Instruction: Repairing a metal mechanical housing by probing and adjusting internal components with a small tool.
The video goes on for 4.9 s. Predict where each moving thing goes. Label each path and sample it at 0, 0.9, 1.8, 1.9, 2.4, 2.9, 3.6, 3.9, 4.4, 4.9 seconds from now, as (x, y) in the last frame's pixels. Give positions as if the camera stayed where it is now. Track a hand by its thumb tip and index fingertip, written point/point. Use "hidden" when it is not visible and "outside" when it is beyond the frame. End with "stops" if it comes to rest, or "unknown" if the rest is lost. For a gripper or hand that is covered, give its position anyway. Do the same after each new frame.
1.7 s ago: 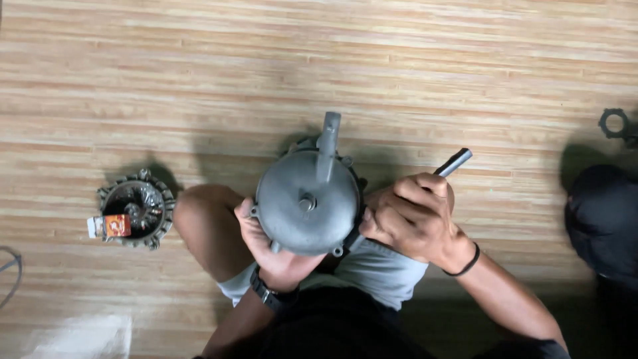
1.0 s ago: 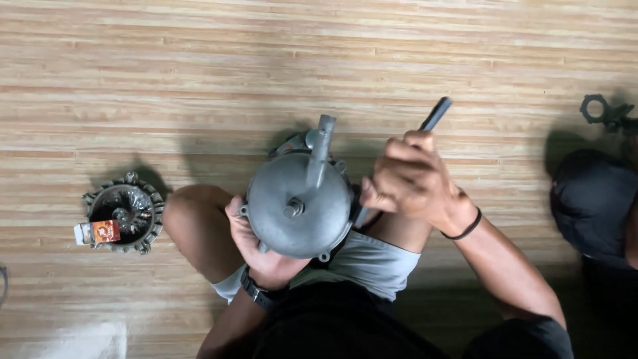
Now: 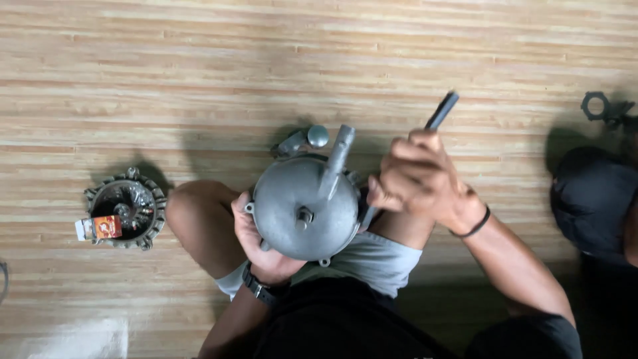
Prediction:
gray domed metal housing cover: (305, 207) (316, 215) (339, 221) (339, 220) (336, 214) (321, 189) (313, 191) (320, 194) (306, 200) (241, 233)
gray-handled cleaning brush: (410, 160) (399, 177) (389, 147) (380, 164) (369, 145) (376, 197) (404, 186) (404, 204) (390, 196) (313, 197)
left hand: (244, 194)/(280, 173) (268, 214)/(296, 190) (294, 204)/(323, 203) (294, 205)/(320, 207) (299, 197)/(317, 198) (296, 197)/(299, 185) (268, 202)/(288, 174) (293, 211)/(290, 182) (278, 219)/(276, 189) (205, 272)/(203, 235)
right hand: (366, 180)/(389, 192) (356, 169)/(383, 194) (335, 164)/(357, 185) (334, 169)/(359, 187) (320, 170)/(351, 181) (326, 190)/(340, 205) (363, 177)/(381, 203) (360, 186)/(381, 210) (343, 194)/(364, 214) (263, 225)/(293, 237)

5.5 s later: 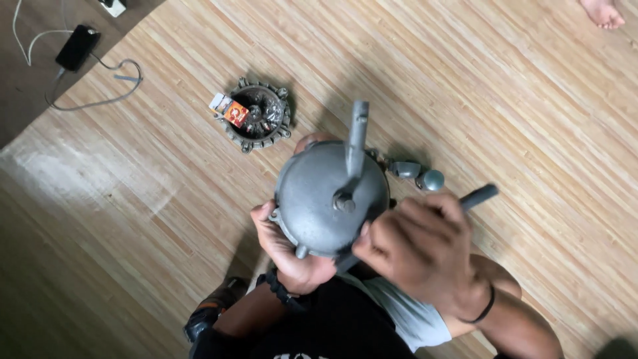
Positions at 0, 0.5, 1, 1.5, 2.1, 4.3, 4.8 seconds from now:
gray domed metal housing cover: (331, 197) (394, 196) (432, 208) (424, 203) (378, 201) (515, 182) (470, 175)
gray-handled cleaning brush: (417, 227) (481, 252) (510, 276) (497, 270) (462, 231) (531, 219) (503, 225)
left hand: (269, 208)/(293, 184) (336, 185)/(379, 167) (408, 228)/(402, 186) (401, 222)/(394, 181) (341, 198)/(351, 176) unknown
right hand: (373, 207)/(391, 237) (446, 219)/(454, 250) (476, 242)/(480, 273) (472, 236)/(474, 263) (454, 210)/(455, 220) (542, 201)/(535, 185) (510, 209)/(497, 198)

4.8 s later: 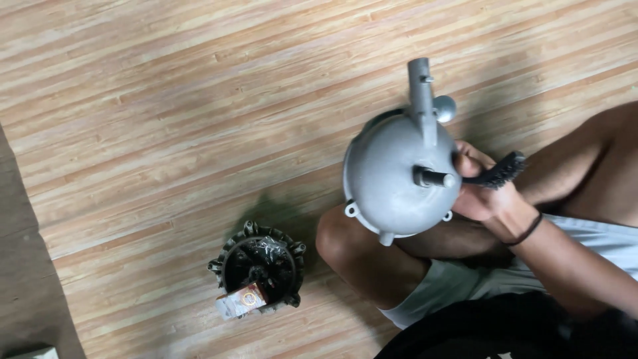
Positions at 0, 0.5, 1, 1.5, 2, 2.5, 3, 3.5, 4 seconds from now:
gray domed metal housing cover: (403, 174) (464, 164) (475, 144) (489, 147) (490, 148) (454, 157) (453, 162) (464, 153) (486, 155)
gray-handled cleaning brush: (478, 179) (537, 180) (532, 161) (542, 168) (541, 170) (508, 166) (504, 166) (549, 152) (584, 170)
black smartphone: hidden outside (185, 211) (197, 201) (216, 201) stops
right hand: (464, 165)/(439, 159) (528, 159)/(489, 148) (521, 141)/(491, 133) (534, 148)/(507, 129) (533, 151)/(502, 131) (500, 153)/(482, 151) (487, 157)/(480, 158) (523, 164)/(524, 152) (547, 176)/(557, 175)

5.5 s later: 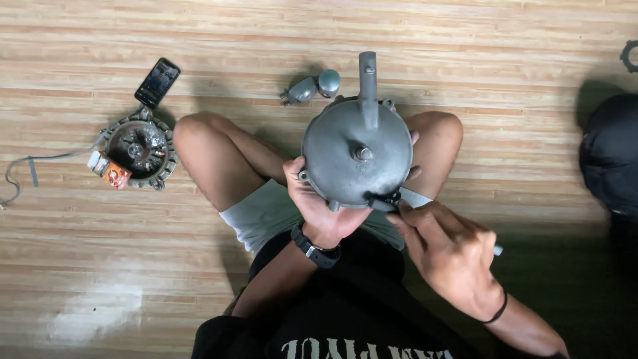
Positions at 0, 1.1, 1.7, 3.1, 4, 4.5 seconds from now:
gray-handled cleaning brush: (433, 224) (452, 218) (440, 227) (441, 222) (445, 209) (434, 212)
left hand: (300, 156)/(352, 119) (301, 155)/(354, 117) (304, 155)/(368, 113) (300, 157)/(339, 126) (292, 151)/(332, 117) (295, 152)/(333, 118)
right hand: (397, 214)/(408, 214) (418, 204)/(426, 209) (402, 216)/(415, 218) (404, 208)/(412, 212) (403, 194)/(420, 204) (391, 199)/(405, 213)

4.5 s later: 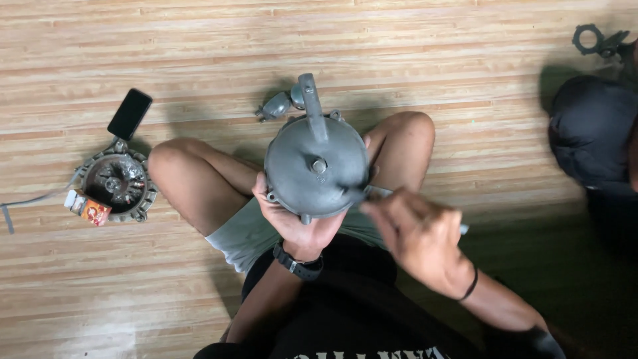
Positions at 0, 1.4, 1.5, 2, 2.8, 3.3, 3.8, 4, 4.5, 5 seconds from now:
gray domed metal housing cover: (316, 166) (338, 166) (340, 171) (346, 164) (330, 166) (337, 175) (335, 178) (333, 180) (329, 178) (325, 177)
gray-handled cleaning brush: (407, 212) (377, 197) (375, 203) (373, 200) (372, 201) (402, 191) (414, 227) (410, 232) (405, 239) (403, 239)
left hand: (267, 170)/(301, 133) (121, 121)/(93, 112) (127, 123)/(102, 113) (124, 119)/(108, 103) (273, 163)/(314, 142) (272, 170)/(326, 142) (272, 172)/(338, 147) (269, 171)/(337, 144) (261, 173)/(338, 137) (257, 177)/(327, 137)
right hand: (365, 205)/(381, 217) (367, 197)/(369, 197) (366, 203)/(369, 200) (367, 202)/(374, 199) (357, 187)/(358, 185) (389, 182)/(387, 181) (386, 219)/(380, 205) (390, 222)/(376, 209) (386, 228)/(370, 212) (380, 230)/(368, 213)

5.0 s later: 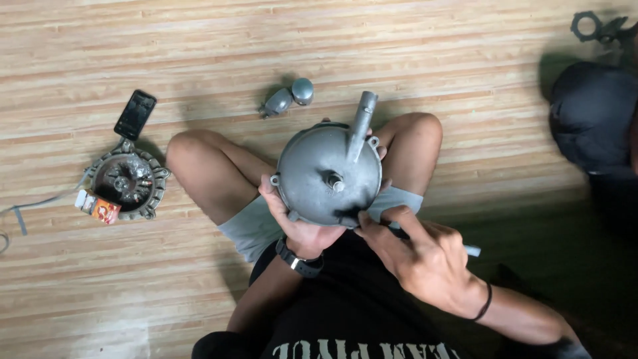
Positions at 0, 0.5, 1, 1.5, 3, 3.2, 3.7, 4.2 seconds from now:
gray domed metal housing cover: (329, 176) (329, 178) (324, 179) (337, 176) (335, 179) (338, 174) (350, 184) (352, 184)
gray-handled cleaning brush: (407, 233) (404, 235) (401, 203) (387, 160) (410, 174) (403, 188) (426, 153) (402, 157)
left hand: (263, 178)/(330, 136) (262, 177)/(334, 136) (264, 176)/(297, 156) (307, 211)/(321, 156) (310, 185)/(325, 120) (329, 191)/(333, 130) (355, 220)/(357, 136) (357, 225)/(365, 147)
right hand: (384, 225)/(372, 209) (378, 225)/(368, 212) (381, 192)/(385, 185) (383, 154)/(376, 142) (370, 177)/(376, 186) (366, 193)/(374, 196) (363, 181)/(377, 173) (362, 205)/(381, 187)

